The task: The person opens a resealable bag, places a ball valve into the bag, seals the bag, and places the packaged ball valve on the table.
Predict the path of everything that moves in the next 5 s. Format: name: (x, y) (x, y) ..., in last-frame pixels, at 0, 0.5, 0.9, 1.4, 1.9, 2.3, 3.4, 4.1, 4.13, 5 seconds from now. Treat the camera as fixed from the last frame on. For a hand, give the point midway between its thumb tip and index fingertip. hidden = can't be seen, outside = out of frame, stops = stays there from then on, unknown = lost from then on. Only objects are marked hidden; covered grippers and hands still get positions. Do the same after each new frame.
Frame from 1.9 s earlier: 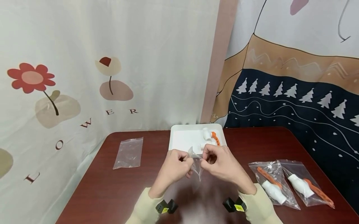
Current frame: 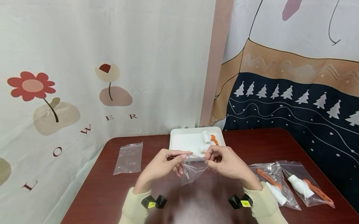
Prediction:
clear resealable bag: (192, 170) (188, 166) (186, 165) (186, 165) (186, 165) (185, 165) (186, 165) stops
white ball valve with orange handle: (205, 149) (205, 149) (205, 149) (205, 149) (205, 149) (204, 149) (203, 148) (205, 145) (205, 145) (208, 142)
left hand: (184, 157) (179, 154) (177, 153) (176, 153) (177, 153) stops
right hand: (202, 163) (199, 154) (200, 147) (200, 148) (199, 151) (198, 151) (199, 145) (202, 144) (202, 144) (204, 139)

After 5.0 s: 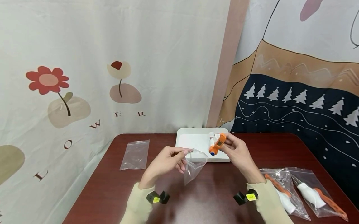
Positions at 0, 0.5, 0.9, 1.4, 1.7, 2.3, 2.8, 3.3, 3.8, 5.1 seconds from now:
clear resealable bag: (194, 166) (195, 168) (195, 170) (195, 172) (197, 172) (194, 173) (195, 171) (196, 170) (197, 168) (204, 174)
white ball valve with orange handle: (217, 143) (213, 147) (209, 151) (204, 156) (205, 155) (201, 160) (200, 162) (193, 173) (196, 170) (204, 178)
left hand: (186, 154) (188, 156) (189, 157) (190, 158) (191, 158) (192, 158) (192, 155) (190, 155) (189, 153) (193, 165)
right hand: (212, 140) (206, 144) (203, 147) (198, 152) (198, 152) (194, 157) (195, 158) (200, 157) (198, 165) (203, 171)

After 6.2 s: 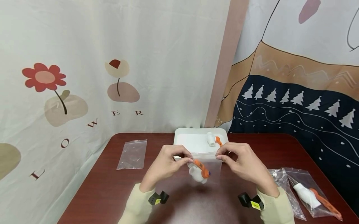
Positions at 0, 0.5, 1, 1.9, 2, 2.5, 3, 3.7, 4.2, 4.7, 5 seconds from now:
left hand: (188, 162) (189, 155) (187, 156) (186, 160) (186, 160) (189, 155) (196, 161) (196, 161) (198, 163) (196, 160) (198, 162)
right hand: (213, 159) (216, 155) (216, 156) (215, 158) (215, 157) (213, 155) (201, 162) stops

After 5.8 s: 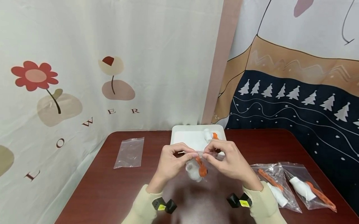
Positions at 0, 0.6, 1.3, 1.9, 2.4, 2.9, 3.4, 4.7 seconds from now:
left hand: (192, 155) (189, 152) (186, 150) (186, 150) (193, 154) (194, 155) (186, 149) (190, 150)
right hand: (199, 157) (202, 156) (207, 154) (211, 153) (197, 159) (196, 159) (205, 153) (201, 154)

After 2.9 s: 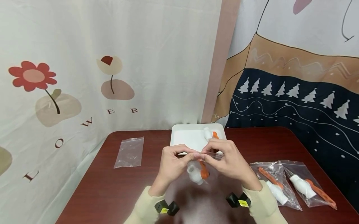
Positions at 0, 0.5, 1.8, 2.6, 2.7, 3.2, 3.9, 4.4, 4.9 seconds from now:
clear resealable bag: (199, 170) (197, 163) (200, 163) (201, 162) (199, 161) (181, 165) (173, 184) (173, 189) (173, 190)
white ball valve with orange handle: (197, 172) (190, 166) (197, 167) (196, 168) (193, 167) (178, 173) (168, 190) (169, 195) (169, 194)
left hand: (194, 155) (186, 148) (190, 149) (192, 153) (189, 153) (172, 155) (165, 173) (166, 181) (158, 180)
right hand: (196, 158) (205, 152) (201, 153) (205, 146) (205, 146) (207, 149) (209, 155) stops

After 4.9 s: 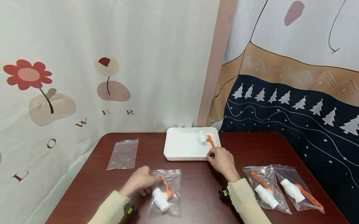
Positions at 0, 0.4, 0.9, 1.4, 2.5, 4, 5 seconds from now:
clear resealable bag: (123, 154) (123, 154) (125, 154) (127, 157) (131, 163) (134, 163) (146, 156)
left hand: (152, 182) (144, 160) (130, 153) (132, 159) (124, 152) (122, 151) (138, 139)

